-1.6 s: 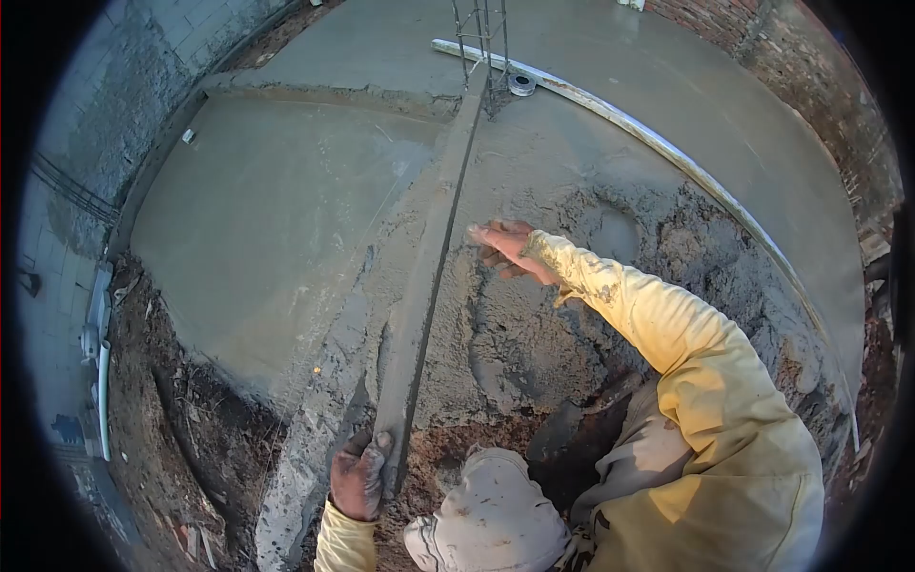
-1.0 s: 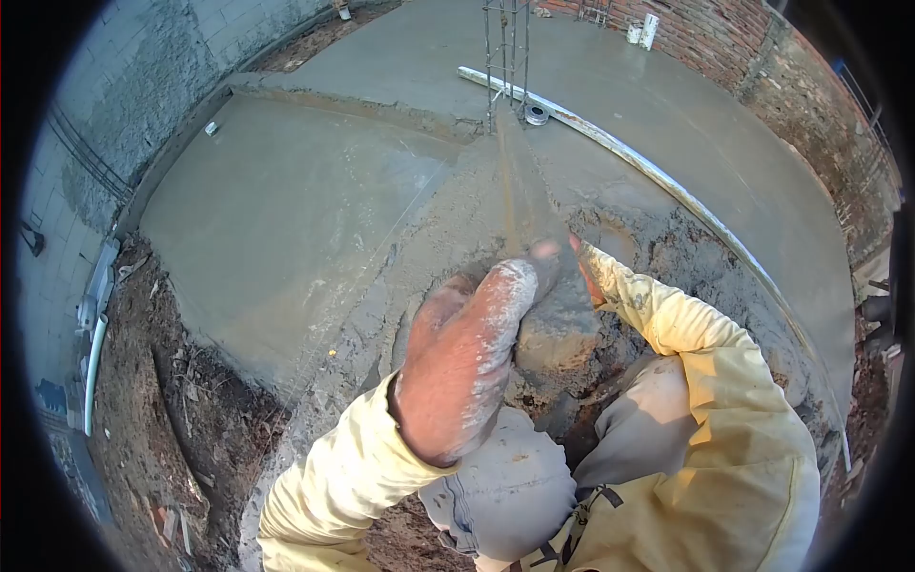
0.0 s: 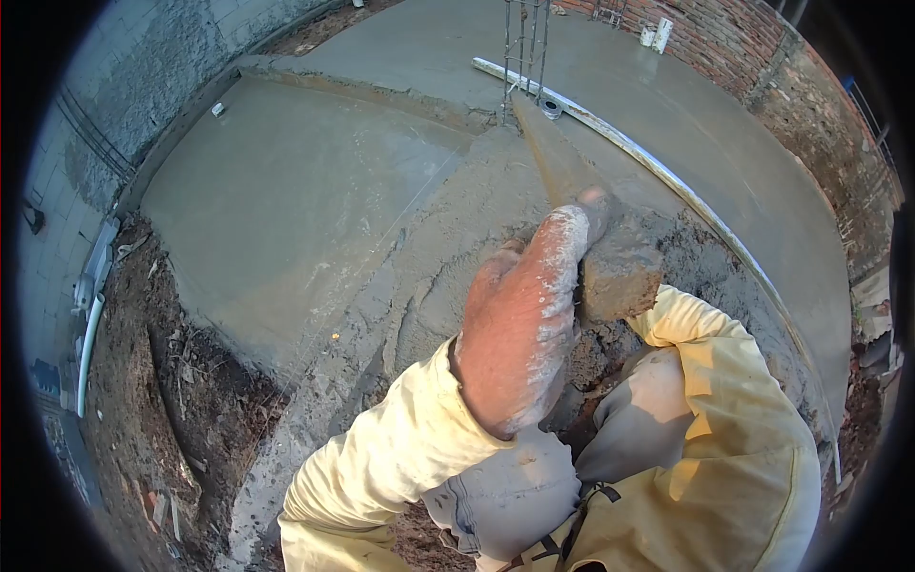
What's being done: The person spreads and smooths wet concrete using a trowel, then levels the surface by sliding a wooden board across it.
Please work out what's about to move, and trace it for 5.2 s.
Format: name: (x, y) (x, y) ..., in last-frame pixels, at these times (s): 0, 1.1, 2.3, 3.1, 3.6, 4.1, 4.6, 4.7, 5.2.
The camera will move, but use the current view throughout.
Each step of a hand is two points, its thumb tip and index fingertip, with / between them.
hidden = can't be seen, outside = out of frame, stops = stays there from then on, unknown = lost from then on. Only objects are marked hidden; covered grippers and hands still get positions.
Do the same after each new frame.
long wooden screed board: (569, 179) (586, 196) (566, 193) (454, 243) (409, 277) (396, 256) (424, 241) (436, 236) (488, 215)
left hand: (575, 214)/(594, 197) (583, 224)/(619, 227) (512, 235)/(584, 209) (425, 388)/(392, 351) (341, 413)/(327, 380) (328, 402)/(316, 377) (337, 379)/(327, 356) (346, 367)/(335, 345) (388, 329)/(382, 304)
right hand: (554, 229)/(535, 264) (519, 227)/(506, 258) (558, 169)/(539, 196) (437, 266)/(452, 270) (391, 328)/(399, 317) (401, 280)/(387, 261) (427, 264)/(416, 249) (439, 257)/(429, 240) (493, 231)/(483, 213)

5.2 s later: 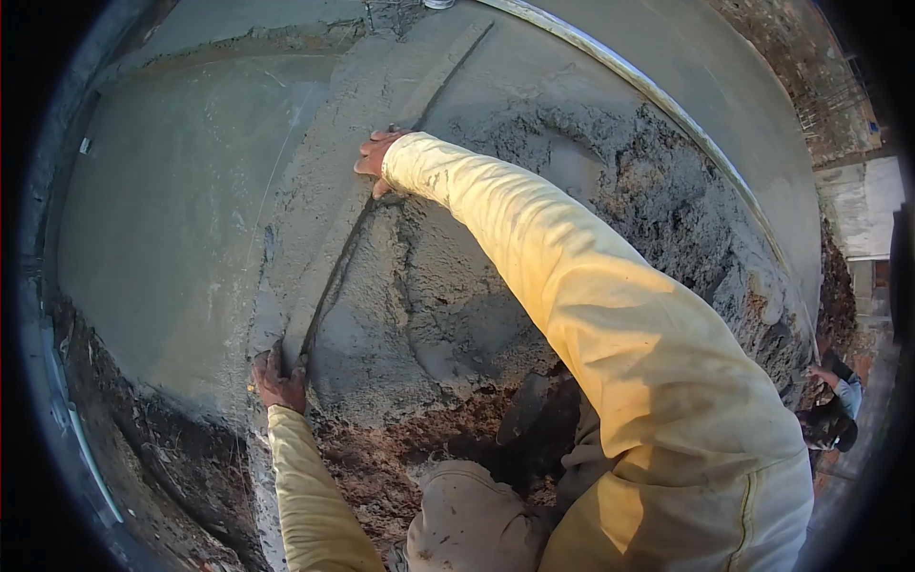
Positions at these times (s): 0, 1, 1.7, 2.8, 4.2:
long wooden screed board: (367, 174) (364, 148) (418, 168) (526, 206) (288, 289)
left hand: (295, 370)/(275, 344) (296, 329)/(277, 306) (293, 332)/(277, 298) (388, 335)/(379, 297) (273, 470)/(249, 452)
right hand: (379, 197)/(361, 172) (388, 162)/(366, 138) (436, 186)/(426, 158) (556, 219)/(548, 187) (283, 331)/(264, 306)

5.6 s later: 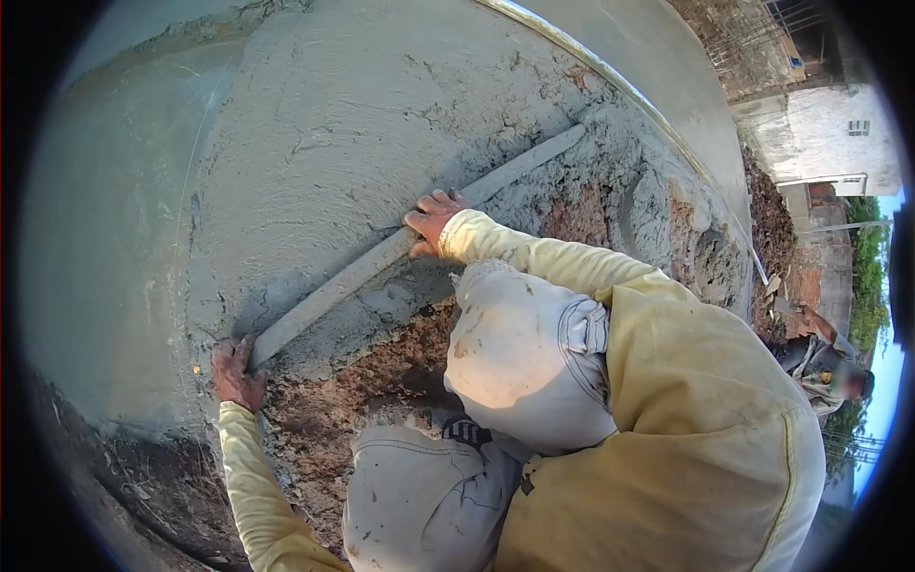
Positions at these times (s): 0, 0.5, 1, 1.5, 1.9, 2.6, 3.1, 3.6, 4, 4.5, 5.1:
long wooden screed board: (417, 232) (348, 168) (356, 174) (391, 129) stops
metal trowel with wooden handle: (475, 311) (475, 311) (472, 311) (446, 302) (533, 170) (553, 145) (562, 75) (606, 94) (649, 171) (666, 210) (656, 156)
left hand: (261, 374)/(248, 338) (236, 365)/(217, 331) (235, 368)/(218, 330) (252, 272)/(233, 231) (326, 157)/(330, 113) (413, 125)/(416, 93) (372, 128)/(367, 99) (362, 130)/(354, 103) (349, 128)/(340, 105) (330, 130)/(322, 107) (353, 103)/(346, 83)
right hand: (416, 257)/(410, 221) (373, 186)/(360, 144) (515, 285)/(502, 272) (506, 305)/(493, 290) (555, 189)/(554, 193) (605, 181)/(582, 155) (563, 103)/(562, 105) (604, 120)/(605, 124) (644, 156)/(645, 161) (673, 235)/(673, 221) (665, 201)/(669, 199)

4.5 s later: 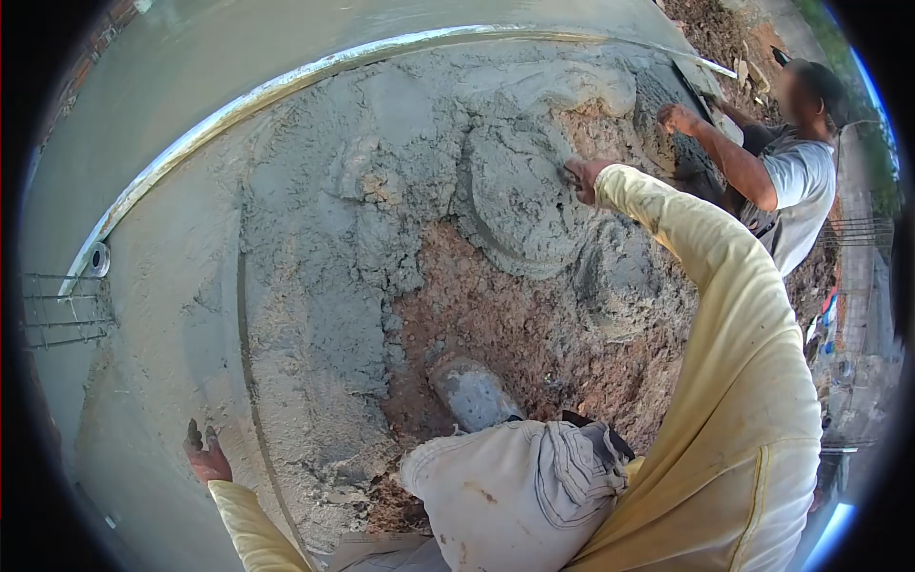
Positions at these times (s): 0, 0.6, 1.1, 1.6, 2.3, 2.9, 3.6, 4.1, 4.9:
metal trowel with wooden handle: (550, 169) (457, 154) (464, 128) (571, 111) (465, 108) (401, 343) (493, 367) (639, 316) (629, 243)
left hand: (208, 432)/(190, 421) (196, 408)/(179, 397) (203, 409)/(186, 396) (209, 417)/(193, 403) (207, 434)/(190, 427) (192, 403)/(172, 391) (204, 445)/(187, 435) (214, 442)/(192, 431) (213, 471)/(192, 460)
right hand: (582, 196)/(572, 169) (516, 213)/(527, 191) (510, 136)/(529, 144) (601, 159)/(612, 142) (505, 138)/(500, 117) (504, 315)/(493, 297) (540, 385)/(540, 361) (643, 343)/(656, 321) (630, 286)/(636, 271)

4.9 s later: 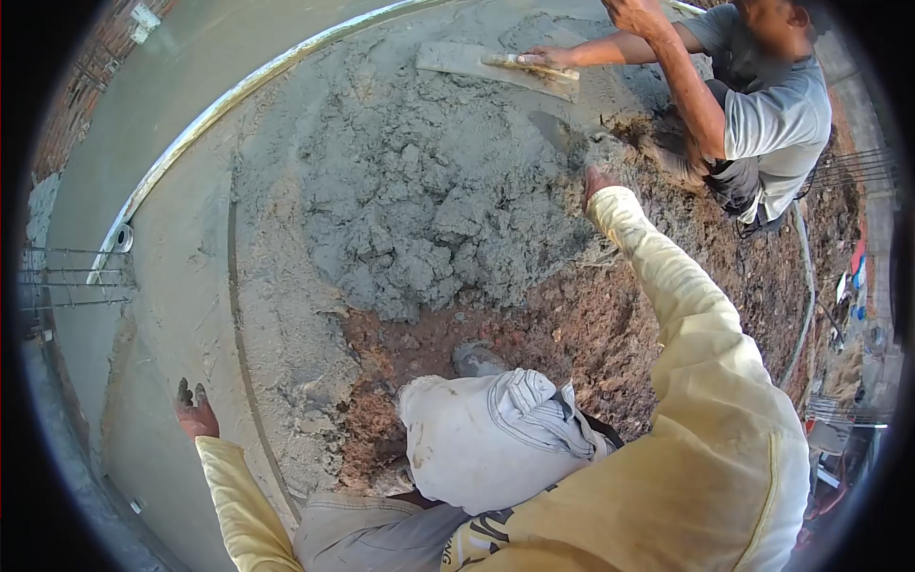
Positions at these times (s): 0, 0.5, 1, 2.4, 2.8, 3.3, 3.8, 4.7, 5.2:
metal trowel with wooden handle: (565, 143) (469, 303) (440, 136) (382, 197) (311, 129) (390, 124) (485, 68) (325, 142) (379, 256)
left hand: (197, 389)/(182, 381) (196, 357)/(180, 347) (195, 389)/(178, 382) (197, 384)/(182, 376) (209, 385)/(193, 376) (221, 425)/(209, 422) (221, 424)/(206, 415) (231, 504)/(215, 495) (232, 433)/(217, 416)
right hand: (585, 194)/(591, 179) (511, 332)/(503, 316) (491, 186)/(493, 169) (418, 208)/(426, 197) (336, 159)/(345, 149) (398, 116)/(400, 130) (495, 94)/(503, 104) (345, 152)/(362, 158) (416, 271)/(431, 262)

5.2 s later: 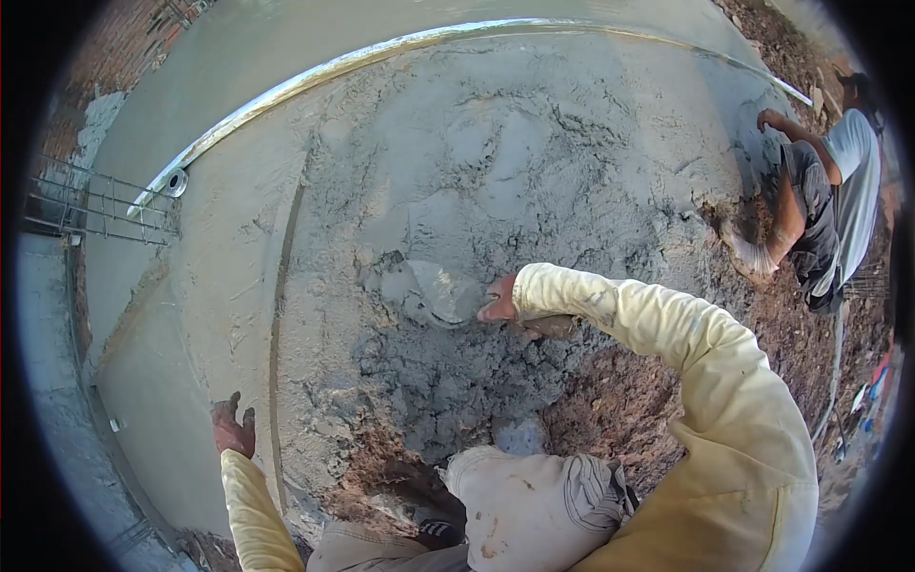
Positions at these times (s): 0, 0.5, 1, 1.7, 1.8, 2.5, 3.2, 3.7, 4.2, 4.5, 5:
metal trowel with wooden handle: (450, 292) (603, 185) (558, 307) (521, 176) (504, 204) (588, 241) (638, 205) (372, 359) (465, 157) (317, 369) (524, 341)
left hand: (245, 417)/(234, 396) (253, 404)/(243, 380) (256, 398)/(244, 376) (253, 421)/(239, 409) (253, 417)/(239, 404) (264, 415)/(248, 397) (256, 431)/(242, 420) (258, 430)/(243, 418) (263, 450)/(246, 439) (264, 448)/(247, 440) (281, 489)/(257, 476)
right hand: (486, 320)/(500, 311) (616, 233)/(629, 232) (594, 331)/(603, 309) (546, 195)/(560, 215) (525, 236)/(541, 256) (586, 281)/(596, 263) (657, 224)/(649, 239) (410, 383)/(429, 383) (469, 185)/(489, 201) (349, 369)/(376, 372) (567, 399)/(569, 359)

